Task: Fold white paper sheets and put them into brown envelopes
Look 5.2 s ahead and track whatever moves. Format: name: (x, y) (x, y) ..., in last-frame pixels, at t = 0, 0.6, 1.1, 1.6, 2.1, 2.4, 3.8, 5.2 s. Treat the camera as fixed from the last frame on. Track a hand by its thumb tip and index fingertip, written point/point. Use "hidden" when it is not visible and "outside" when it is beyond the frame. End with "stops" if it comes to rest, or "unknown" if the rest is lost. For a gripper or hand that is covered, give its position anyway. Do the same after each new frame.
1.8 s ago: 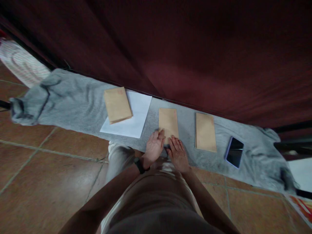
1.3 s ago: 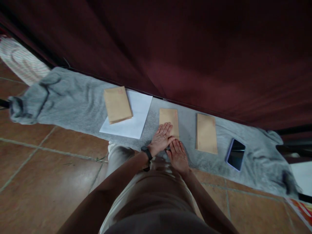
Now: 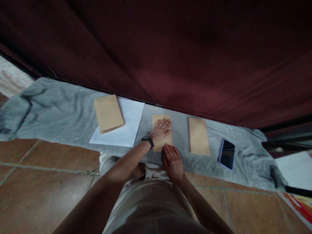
brown envelope: (162, 133) (162, 132) (165, 130) (200, 131) (202, 136) (201, 136) stops
white paper sheet: (121, 124) (121, 124) (121, 124) (121, 124) (121, 124) (121, 124) (121, 124) (149, 137)
left hand: (170, 131)/(171, 123) (157, 155)/(157, 144) (159, 153)/(158, 142) (168, 154)/(170, 146) (164, 157)/(169, 151) (164, 160)/(170, 155) (156, 152)/(160, 146) (162, 162)/(167, 154)
right hand: (165, 157)/(163, 147) (173, 148)/(172, 140) (174, 145)/(171, 143) (211, 148)/(210, 149) (212, 153)/(212, 153) (210, 153)/(210, 153) (193, 157)/(194, 151) (164, 141)/(163, 140)

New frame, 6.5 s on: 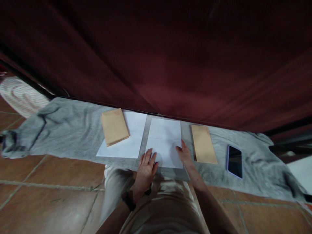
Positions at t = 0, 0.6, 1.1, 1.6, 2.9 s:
left hand: (156, 163)/(157, 155) (158, 160)/(160, 152) (166, 156)/(166, 146) (166, 156)/(165, 146) (160, 149)/(157, 138)
right hand: (177, 147)/(178, 140) (177, 148)/(181, 139) (170, 146)/(171, 138) (163, 142)/(161, 136) (167, 150)/(166, 141)

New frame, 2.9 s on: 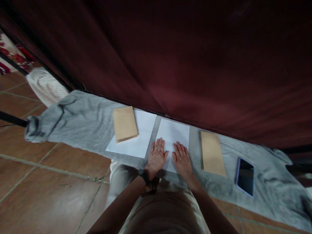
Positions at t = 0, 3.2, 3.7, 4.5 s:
stack of brown envelopes: (125, 124) (116, 125) stops
left hand: (167, 152)/(165, 141) (113, 126)/(106, 122) (175, 148)/(175, 140) (181, 135)/(179, 127)
right hand: (174, 154)/(174, 145) (174, 153)/(174, 145) (174, 159)/(174, 150) (173, 164)/(174, 154)

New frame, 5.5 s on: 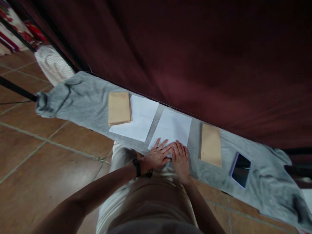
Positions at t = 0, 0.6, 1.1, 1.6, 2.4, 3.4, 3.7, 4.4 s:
left hand: (170, 161)/(174, 149) (170, 167)/(173, 154) (165, 161)/(171, 150) (165, 163)/(166, 147) (169, 160)/(172, 149) unknown
right hand: (174, 153)/(173, 144) (173, 155)/(177, 145) (172, 158)/(174, 147) (173, 164)/(178, 152) (172, 132)/(171, 125) (179, 152)/(178, 143) (179, 153)/(178, 144) (181, 164)/(180, 151)

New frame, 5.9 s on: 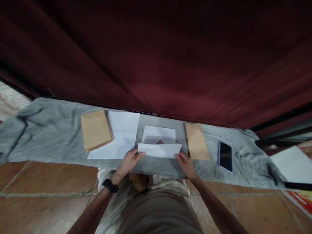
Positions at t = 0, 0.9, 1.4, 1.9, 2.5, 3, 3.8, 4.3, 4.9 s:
left hand: (145, 154)/(144, 154) (146, 147)/(145, 150) (146, 143)/(144, 147) (144, 143)/(142, 138) (143, 145)/(145, 139) (152, 143)/(154, 136) (156, 141)/(157, 133) (160, 138)/(156, 130) (157, 140)/(155, 132)
right hand: (177, 155)/(174, 157) (175, 151)/(173, 154) (175, 146)/(174, 147) (175, 146)/(176, 146) (160, 143)/(160, 135) (160, 146)/(159, 138) (160, 137)/(160, 131) (164, 140)/(168, 132) (167, 143)/(171, 135)

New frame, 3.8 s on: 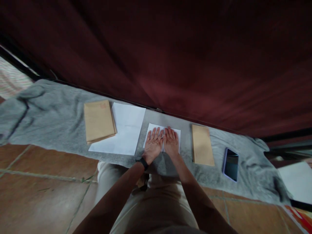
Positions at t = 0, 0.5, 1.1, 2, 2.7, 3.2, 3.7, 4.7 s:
left hand: (161, 140)/(162, 131) (164, 137)/(161, 128) (162, 139)/(159, 130) (169, 154)/(170, 145) (170, 160)/(171, 147) (166, 153)/(165, 142) (163, 136)/(161, 127) (159, 140)/(156, 136)
right hand: (165, 136)/(165, 129) (169, 140)/(173, 132) (171, 143)/(176, 135) (165, 137)/(163, 130) (169, 142)/(167, 135) (170, 148)/(171, 138) (170, 147)/(171, 138) (164, 151)/(165, 138)

